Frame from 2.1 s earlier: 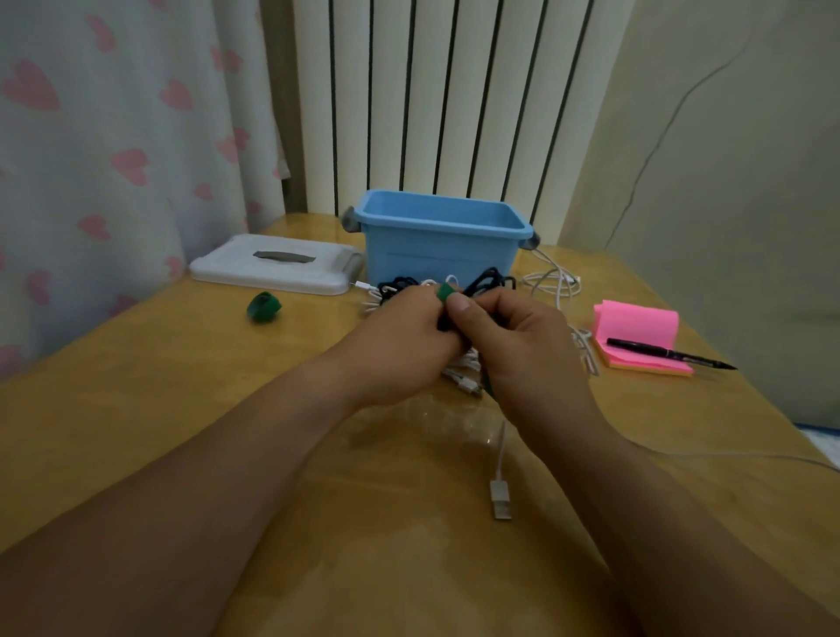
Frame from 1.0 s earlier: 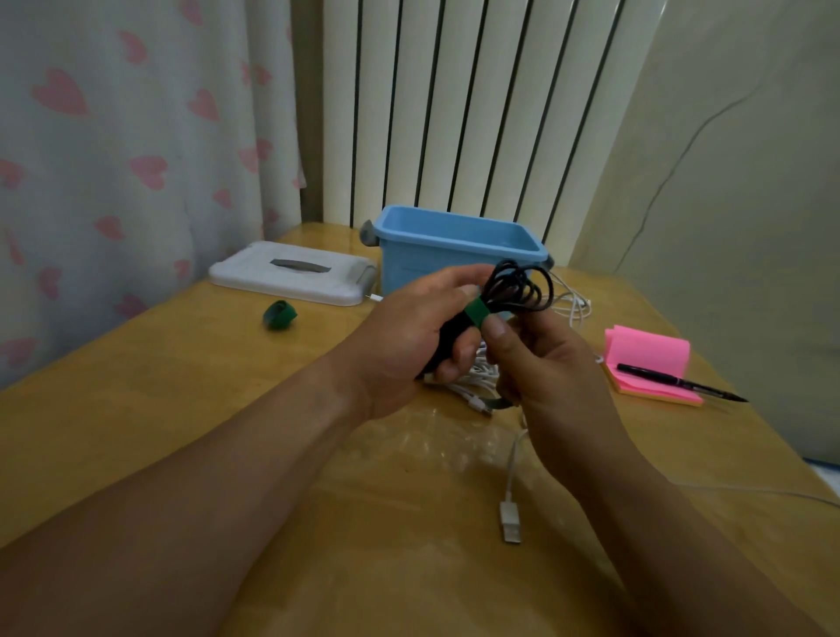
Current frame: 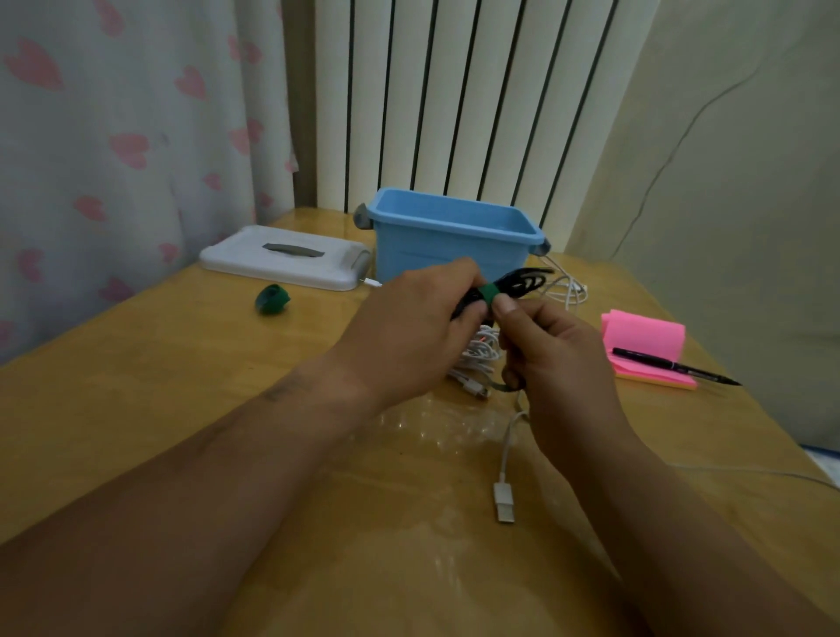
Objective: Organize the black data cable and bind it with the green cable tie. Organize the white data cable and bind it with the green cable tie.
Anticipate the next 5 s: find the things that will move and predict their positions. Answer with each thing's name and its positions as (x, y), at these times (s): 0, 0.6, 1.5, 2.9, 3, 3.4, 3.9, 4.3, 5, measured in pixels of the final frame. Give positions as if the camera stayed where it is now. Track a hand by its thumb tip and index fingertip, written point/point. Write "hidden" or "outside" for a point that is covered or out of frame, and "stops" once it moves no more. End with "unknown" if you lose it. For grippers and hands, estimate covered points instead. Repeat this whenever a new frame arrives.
black data cable: (501, 289) (518, 266) (520, 279) (509, 274) (503, 281) (507, 281) (515, 291) (461, 291) (489, 326)
green cable tie: (488, 293) (492, 277) (500, 287) (490, 288) (487, 290) (498, 288) (464, 288) (442, 288) (451, 330)
white USB data cable: (514, 419) (514, 419) (514, 419) (514, 419) (514, 419) (514, 419) (514, 419) (514, 419) (640, 480)
left hand: (484, 307)/(479, 301) (495, 287)/(496, 311) (501, 321)/(501, 278) (469, 280)/(477, 310) (466, 282)/(481, 308) (489, 285)/(493, 321) (496, 280)/(496, 315) (444, 298)/(442, 286) (559, 428)/(494, 427)
right hand: (501, 303)/(487, 318) (511, 293)/(499, 315) (512, 298)/(504, 316) (498, 301)/(486, 306) (501, 304)/(490, 308) (510, 301)/(502, 312) (499, 300)/(487, 297) (572, 289)/(561, 292) (623, 252)/(610, 257)

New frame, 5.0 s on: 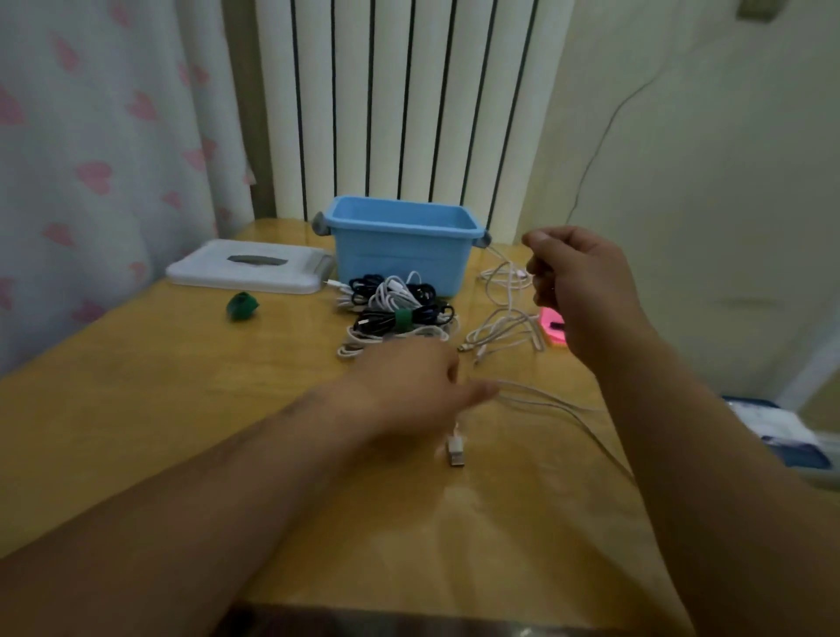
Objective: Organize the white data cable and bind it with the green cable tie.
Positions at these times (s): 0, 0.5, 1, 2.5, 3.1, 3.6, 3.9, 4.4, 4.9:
white USB data cable: (525, 398) (507, 297) (404, 271) (396, 233) (387, 296) (429, 312) (437, 301) (409, 277) (347, 240)
left hand: (496, 387)/(445, 394) (428, 270)/(431, 281) (402, 244)/(427, 267) (381, 233)/(392, 274) (371, 236)/(389, 266) (460, 334)/(448, 321) (452, 308)/(453, 330) (448, 266)/(462, 301) (369, 229)/(373, 260)
right hand: (535, 240)/(526, 245) (496, 333)/(483, 338) (406, 295)/(395, 290) (457, 282)/(453, 301) (415, 321)/(424, 348) (465, 298)/(465, 294) (469, 284)/(467, 283) (439, 297)/(435, 295) (417, 338)/(427, 343)

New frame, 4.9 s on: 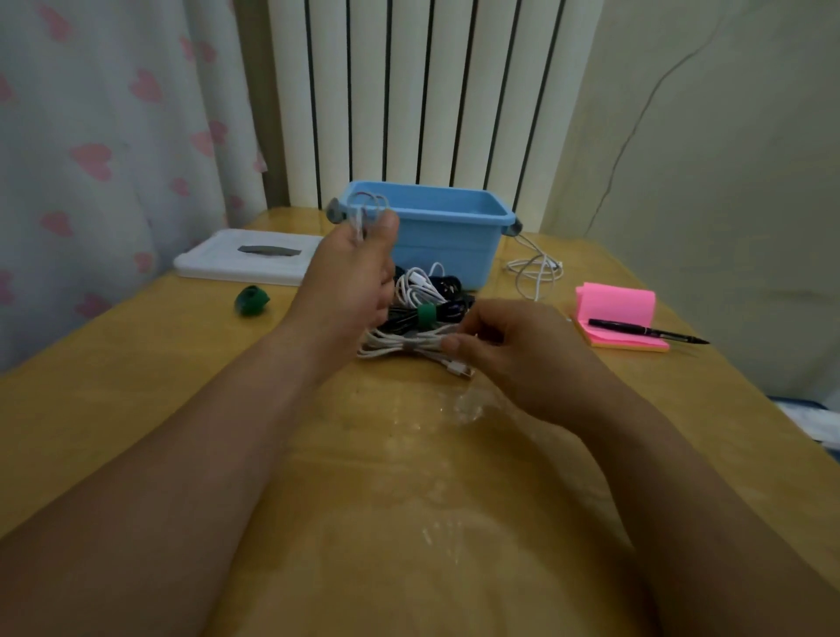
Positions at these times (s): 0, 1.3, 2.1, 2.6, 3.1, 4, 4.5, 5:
white USB data cable: (367, 223) (479, 295) (177, 256) (243, 270) (145, 251) (392, 240) (487, 271) (432, 247)
green cable tie: (252, 299) (252, 299) (252, 299) (289, 296) (329, 289) (427, 270) (462, 276) (494, 281)
rolled green cable tie: (251, 302) (251, 302) (251, 302) (316, 301) (280, 329) stops
left hand: (391, 212)/(395, 248) (481, 332)/(498, 334) (199, 256)/(204, 262) (255, 279)/(268, 291) (180, 264)/(186, 266) (417, 261)/(413, 276) (493, 287)/(503, 311) (442, 262)/(455, 284)
right hand: (445, 339)/(457, 344) (445, 298)/(457, 287) (266, 289)/(276, 278) (301, 292)/(293, 296) (241, 304)/(232, 294) (438, 266)/(431, 284) (479, 247)/(478, 285) (510, 268)/(492, 269)

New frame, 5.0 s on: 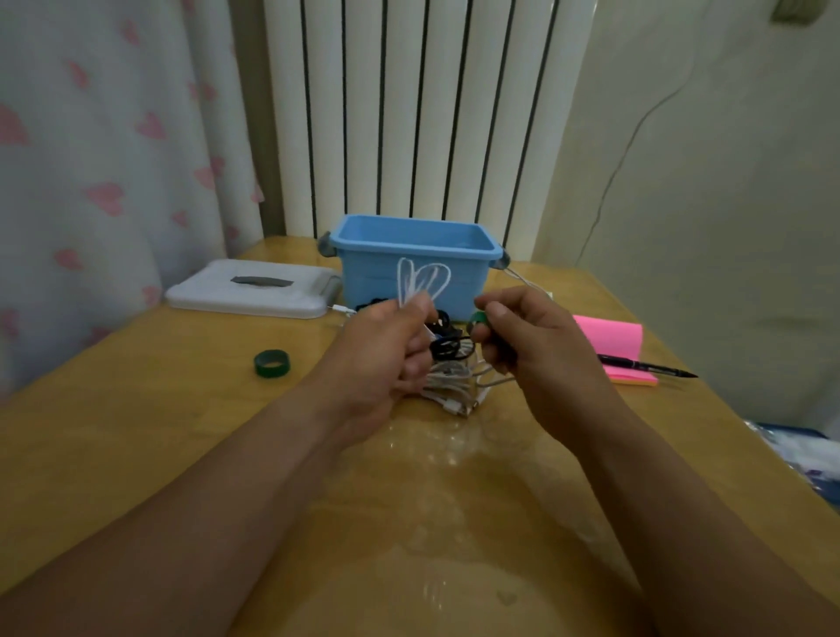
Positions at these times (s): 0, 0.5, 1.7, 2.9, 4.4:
white USB data cable: (417, 286) (425, 289) (443, 309) (447, 302) (465, 308)
green cable tie: (479, 319) (457, 341) (431, 318) (434, 314) (451, 318)
left hand: (427, 301)/(440, 322) (429, 303)/(431, 334) (451, 355)/(462, 341) (421, 298)/(444, 272) (448, 325)/(445, 341)
right hand: (495, 307)/(477, 307) (468, 323)/(461, 319) (445, 321)/(438, 343) (448, 331)/(424, 331) (472, 320)/(457, 334)

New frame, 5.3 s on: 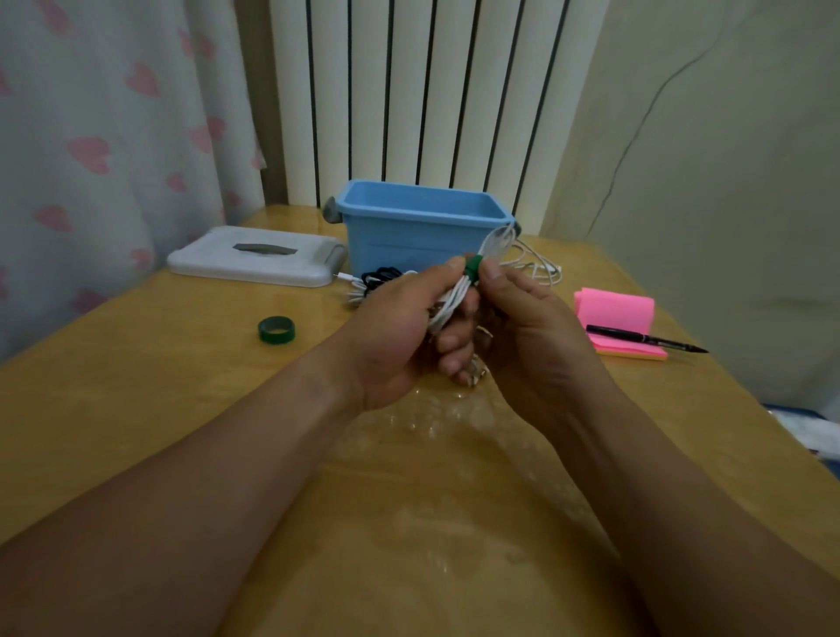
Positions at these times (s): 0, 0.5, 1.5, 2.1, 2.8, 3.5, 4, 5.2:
white USB data cable: (465, 280) (468, 280) (441, 371) (460, 381) hidden hidden (461, 372) (461, 372)
green cable tie: (474, 267) (475, 269) (428, 368) hidden hidden hidden hidden (433, 378)
white data cable: hidden (527, 343) (527, 343) (527, 343) (641, 230) (619, 296) (724, 197) (542, 214)
left hand: (464, 261)/(478, 316) (466, 265)/(485, 311) (429, 380)/(445, 359) (461, 371)/(442, 348) (584, 314)/(542, 294) (500, 284)/(518, 308) (462, 281)/(473, 294) (461, 138)/(498, 159)
right hand: (481, 267)/(456, 293) (482, 266)/(471, 298) (579, 244)/(560, 262) (580, 245)/(570, 270) (720, 171)/(705, 182) (720, 274)/(722, 268) outside (501, 238)/(493, 266)

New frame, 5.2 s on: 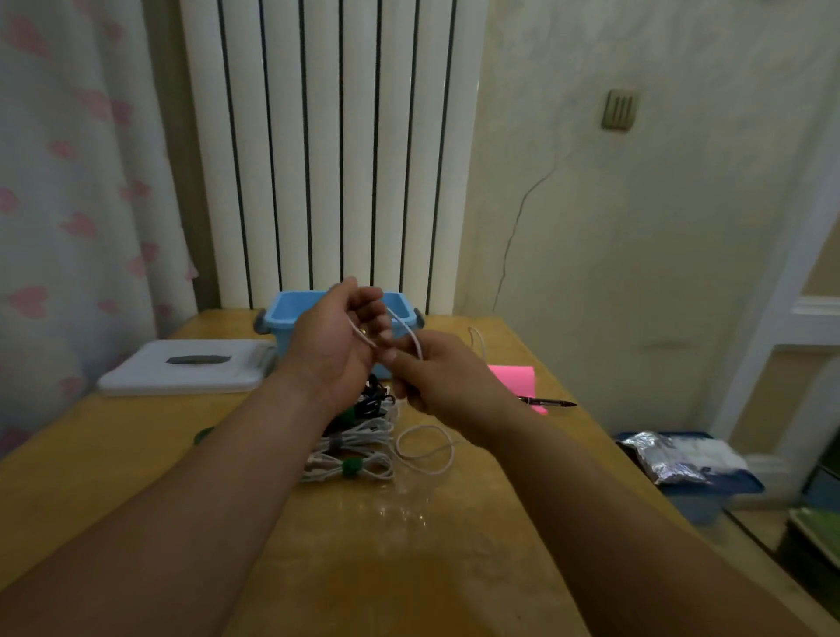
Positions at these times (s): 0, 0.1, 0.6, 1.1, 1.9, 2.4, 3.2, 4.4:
white data cable: (409, 339) (406, 318) (317, 380) (374, 400) (374, 366) (369, 372) (320, 370) (357, 368)
left hand: (353, 283)/(380, 297) (357, 289)/(380, 305) (280, 317)/(300, 333) (366, 345)/(370, 367) (375, 370)/(385, 387) (400, 357)/(423, 379) (346, 341)/(341, 355) (388, 357)/(403, 368)
right hand: (388, 354)/(387, 373) (403, 337)/(396, 356) (355, 413)/(361, 417) (404, 384)/(416, 378) (419, 375)/(410, 388) (388, 379)/(385, 387) (410, 389)/(410, 388) (363, 412)/(359, 413)

